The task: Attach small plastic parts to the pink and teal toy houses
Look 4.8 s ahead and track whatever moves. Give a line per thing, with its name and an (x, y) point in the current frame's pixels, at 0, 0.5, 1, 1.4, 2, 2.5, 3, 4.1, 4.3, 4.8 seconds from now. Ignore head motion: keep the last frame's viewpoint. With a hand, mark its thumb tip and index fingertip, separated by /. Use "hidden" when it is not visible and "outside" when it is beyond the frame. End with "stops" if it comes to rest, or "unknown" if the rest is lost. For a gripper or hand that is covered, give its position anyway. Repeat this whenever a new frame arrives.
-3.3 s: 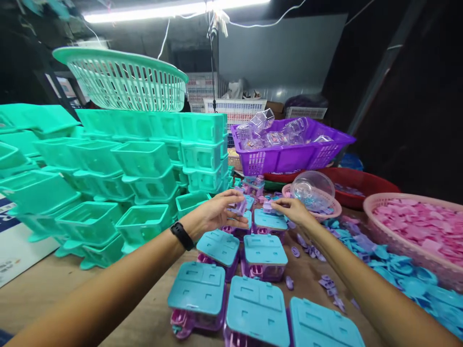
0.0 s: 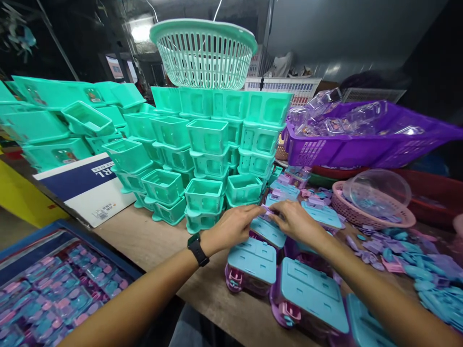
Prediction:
small purple plastic roof part: (246, 209) (246, 215) (253, 245) (257, 237) (250, 239) (248, 237) (248, 236) (244, 237) stops
small purple plastic roof part: hidden hidden hidden hidden hidden hidden hidden (353, 227) (314, 225) (316, 227)
left hand: (247, 224)/(269, 212) (251, 224)/(259, 196) (268, 234)/(270, 231) (255, 220)/(268, 234) (230, 250)/(252, 238) (225, 254)/(251, 239) (227, 256)/(253, 241) (279, 242)/(300, 236) (292, 240)/(315, 229) (290, 247)/(314, 233)
right hand: (268, 214)/(268, 218) (270, 216)/(266, 210) (267, 240)/(254, 226) (265, 241)/(260, 232) (251, 243)/(248, 238) (245, 244)/(247, 242) (246, 247)/(245, 241) (361, 228)/(353, 234) (317, 224)/(313, 228) (317, 225)/(318, 236)

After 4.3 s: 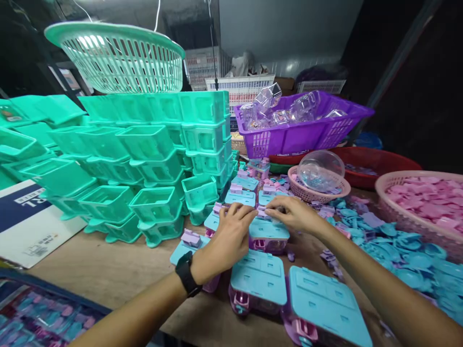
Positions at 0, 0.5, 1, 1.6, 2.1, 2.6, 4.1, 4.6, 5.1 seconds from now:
small purple plastic roof part: hidden hidden hidden (320, 216) (254, 253) (251, 255) (250, 258) hidden hidden
left hand: (242, 230)/(262, 215) (243, 237)/(265, 219) (237, 236)/(262, 220) (233, 241)/(255, 229) (222, 282)/(252, 252) (227, 277)/(255, 256) (232, 273)/(258, 258) (250, 261)/(266, 261) (257, 259)/(266, 265)
right hand: (264, 210)/(264, 214) (259, 211)/(268, 220) (289, 208)/(282, 205) (319, 220)/(315, 214) (252, 260)/(248, 249) (254, 264)/(246, 257) (359, 213)/(350, 215) (374, 219)/(369, 212) unknown

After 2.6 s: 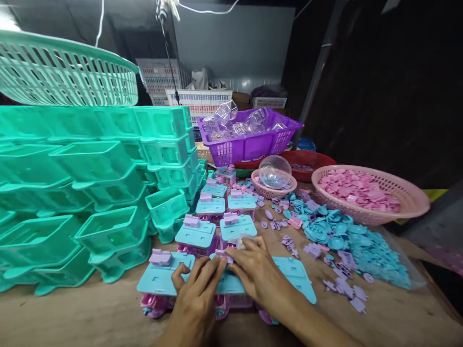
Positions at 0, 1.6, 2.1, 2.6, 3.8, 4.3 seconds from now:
small purple plastic roof part: (313, 250) (313, 250) (313, 250) hidden (319, 252) (281, 259)
left hand: (203, 285)/(226, 256) (207, 279)/(229, 257) (222, 262)/(236, 257) (228, 258)/(237, 261) (227, 257)/(235, 257) (229, 264)/(236, 262)
right hand: (228, 264)/(219, 260) (303, 201)/(299, 204) (312, 204)/(310, 199) unknown

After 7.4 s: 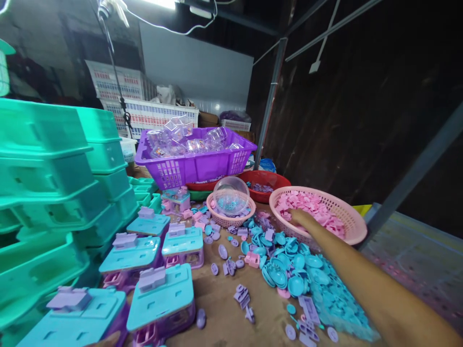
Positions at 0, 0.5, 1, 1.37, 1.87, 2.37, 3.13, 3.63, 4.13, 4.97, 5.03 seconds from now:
handful of pink plastic parts: (297, 206) (305, 200) (220, 244) (173, 219) (171, 203) (171, 206) (182, 206) (184, 220) (181, 223) (166, 219) (159, 222)
right hand: (283, 218)/(285, 214) (294, 202)/(298, 199) (187, 255)/(210, 249) (141, 235)/(167, 231) (165, 212)/(169, 211) (165, 216)/(170, 214) (153, 218)/(165, 214) (155, 239)/(162, 231) (151, 233)/(163, 228) (160, 226)/(164, 229) (160, 228)/(160, 231)

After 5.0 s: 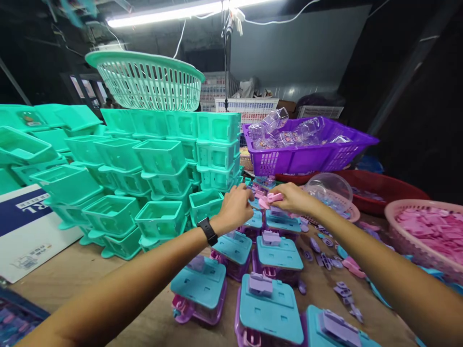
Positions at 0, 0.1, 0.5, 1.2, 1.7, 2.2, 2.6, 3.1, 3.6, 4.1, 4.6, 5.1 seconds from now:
handful of pink plastic parts: (273, 199) (265, 200) (258, 203) (275, 207) (271, 224) (274, 224) (251, 228) hidden hidden hidden hidden hidden
small pink plastic part: hidden hidden hidden hidden hidden hidden hidden hidden (253, 247) (231, 252) (211, 268) (210, 264)
left hand: (247, 207)/(256, 204) (242, 212)/(254, 210) (242, 219)/(257, 216) (265, 208)/(262, 209) (270, 230)/(268, 223) unknown
right hand: (271, 202)/(273, 206) (269, 204)/(268, 207) (261, 208)/(257, 207) (269, 211)/(265, 215) (260, 231)/(250, 218) (253, 221)/(266, 233) (249, 228)/(253, 233) (247, 232)/(244, 237) (265, 243)/(245, 225) (239, 259)/(227, 237) (213, 259)/(222, 269) (217, 261)/(224, 274)

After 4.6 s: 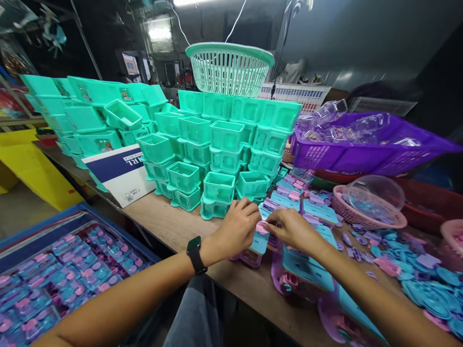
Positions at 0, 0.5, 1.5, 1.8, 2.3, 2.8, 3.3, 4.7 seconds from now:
handful of pink plastic parts: hidden hidden (356, 227) (373, 218) (395, 251) (444, 265) (361, 198) hidden
small pink plastic part: hidden hidden (324, 215) (326, 205) (385, 224) hidden hidden hidden
left hand: (255, 223)/(260, 224) (248, 244)/(263, 233) (329, 226)/(320, 224) (323, 203)/(326, 203) (384, 227)/(392, 225) unknown
right hand: (262, 223)/(267, 232) (264, 225)/(266, 236) (351, 215)/(357, 208) (370, 208)/(373, 205) (386, 231)/(384, 246) (432, 252)/(424, 251) (353, 198)/(347, 202) outside

